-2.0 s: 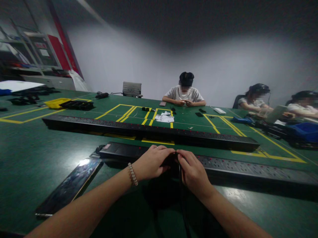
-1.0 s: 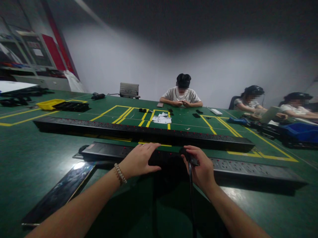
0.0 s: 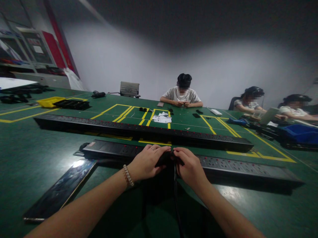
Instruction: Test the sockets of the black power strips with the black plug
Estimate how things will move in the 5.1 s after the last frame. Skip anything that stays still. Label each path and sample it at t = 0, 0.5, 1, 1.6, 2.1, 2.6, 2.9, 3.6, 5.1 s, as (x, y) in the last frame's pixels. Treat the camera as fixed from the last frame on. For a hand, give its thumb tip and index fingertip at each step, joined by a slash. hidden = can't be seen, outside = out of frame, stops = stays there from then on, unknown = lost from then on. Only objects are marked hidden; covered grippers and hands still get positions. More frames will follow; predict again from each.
long black power strip with red indicators: (190, 163) (190, 163) (191, 163) (190, 163) (190, 162) (190, 162) (177, 160) stops
black plug with cable: (174, 154) (173, 155) (173, 155) (173, 155) (184, 146) (187, 149) (184, 150) (178, 152) (174, 155)
left hand: (164, 166)/(170, 149) (163, 165)/(171, 150) (163, 165)/(172, 150) (163, 165)/(172, 149) (164, 166)/(172, 151) (169, 168)/(167, 144) (157, 165)/(157, 143) (163, 164)/(165, 147) (162, 168)/(171, 150)
right hand: (177, 157)/(172, 157) (177, 159)/(172, 159) (178, 160)/(170, 158) (177, 160)/(169, 158) (185, 153)/(181, 152) (187, 153)/(190, 152) (185, 154)/(187, 152) (179, 156)/(178, 153) (178, 159)/(171, 159)

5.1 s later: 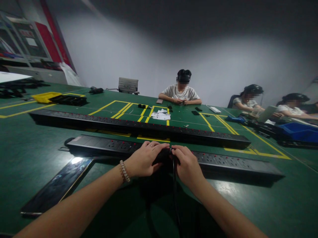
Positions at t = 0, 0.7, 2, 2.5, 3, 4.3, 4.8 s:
long black power strip with red indicators: (174, 157) (174, 156) (170, 154) (165, 153) stops
black plug with cable: (172, 151) (172, 151) (187, 146) (179, 149) (176, 151) stops
left hand: (160, 164)/(170, 146) (161, 164)/(171, 145) (161, 164)/(163, 140) (162, 160)/(165, 143) (164, 164)/(171, 149) (164, 166)/(174, 148) (164, 165)/(174, 148)
right hand: (176, 155)/(169, 155) (176, 155)/(170, 155) (186, 150)/(188, 147) (179, 153)/(179, 148) (178, 154)/(174, 149) (179, 156)/(172, 152) (179, 157)/(172, 151)

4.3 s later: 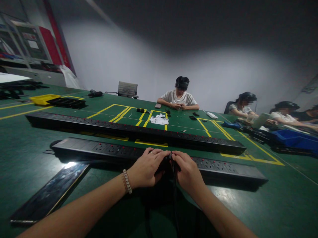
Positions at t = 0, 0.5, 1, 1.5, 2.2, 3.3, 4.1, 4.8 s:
long black power strip with red indicators: (161, 159) (161, 159) (161, 159) (162, 159) (148, 157) stops
black plug with cable: (172, 157) (171, 157) (175, 153) (181, 150) (175, 154) (173, 155) (171, 156) (171, 156)
left hand: (161, 172)/(171, 153) (161, 170)/(171, 153) (162, 169)/(171, 153) (167, 169)/(167, 147) (161, 167)/(164, 148) (162, 167)/(166, 150) (163, 169)/(171, 153) (162, 169)/(171, 151)
right hand: (176, 161)/(169, 157) (176, 162)/(169, 156) (177, 159)/(172, 154) (183, 155)/(184, 153) (176, 158)/(176, 154) (174, 157)/(172, 155) (174, 160)/(169, 160) (174, 161)/(168, 158)

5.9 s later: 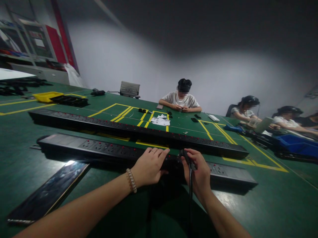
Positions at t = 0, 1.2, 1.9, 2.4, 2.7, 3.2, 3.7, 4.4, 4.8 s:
long black power strip with red indicators: (150, 157) (141, 157) (140, 156) (140, 156) (139, 157) (139, 157) (139, 157) (142, 158) (135, 155)
black plug with cable: (183, 153) (178, 157) (175, 160) (174, 160) (174, 160) (174, 160) (175, 159) (187, 152) (191, 151)
left hand: (166, 170)/(170, 150) (160, 169)/(167, 151) (162, 172)/(171, 155) (164, 173)/(172, 154) (163, 173)/(172, 154) (162, 173)/(173, 155) (161, 174)/(175, 155) (169, 171)/(170, 149) (162, 171)/(162, 146)
right hand: (184, 157)/(187, 156) (179, 160)/(177, 155) (179, 162)/(172, 159) (178, 164)/(172, 159) (178, 164)/(171, 159) (179, 166)/(171, 157) (179, 166)/(171, 158) (187, 158)/(189, 154) (192, 156)/(194, 154)

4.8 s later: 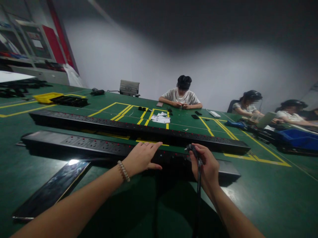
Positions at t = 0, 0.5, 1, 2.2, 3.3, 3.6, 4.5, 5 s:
long black power strip with red indicators: (134, 153) (128, 152) (128, 152) (126, 153) (128, 152) (128, 152) (120, 152) (120, 152)
black plug with cable: (191, 147) (178, 153) (177, 154) (174, 156) (184, 149) (188, 149) (181, 154) (180, 155)
left hand: (162, 167)/(162, 143) (164, 167)/(166, 147) (164, 167)/(169, 150) (165, 170)/(174, 154) (169, 167)/(173, 148) (166, 166)/(169, 145) (162, 166)/(170, 150) (167, 172)/(178, 155)
right hand: (191, 152)/(194, 150) (180, 157)/(179, 152) (179, 157)/(177, 152) (179, 161)/(171, 156) (187, 158)/(185, 153) (191, 155)/(191, 150) (184, 158)/(180, 155) (183, 159)/(180, 157)

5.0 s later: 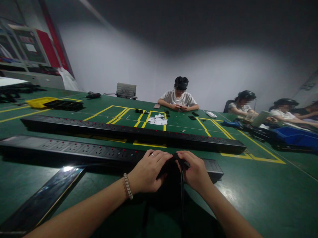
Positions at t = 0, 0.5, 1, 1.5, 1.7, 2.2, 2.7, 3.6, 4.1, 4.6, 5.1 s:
long black power strip with red indicators: (115, 157) (114, 157) (114, 157) (113, 157) (113, 157) (116, 157) (105, 155) stops
black plug with cable: (177, 157) (175, 158) (175, 159) (176, 159) (179, 157) (187, 152) (180, 156) (175, 159) stops
left hand: (164, 175)/(174, 157) (163, 175)/(174, 156) (162, 175)/(174, 156) (164, 176)/(176, 157) (165, 176)/(176, 155) (166, 170)/(171, 150) (153, 168)/(160, 147) (161, 174)/(171, 156) (161, 178)/(174, 155) stops
right hand: (180, 161)/(176, 159) (179, 163)/(174, 164) (178, 165)/(173, 163) (178, 164)/(172, 161) (180, 163)/(175, 159) (187, 155)/(188, 154) (181, 159)/(181, 156) (177, 161)/(174, 159) (179, 163)/(172, 162) (178, 164)/(171, 160) (180, 165)/(172, 159)

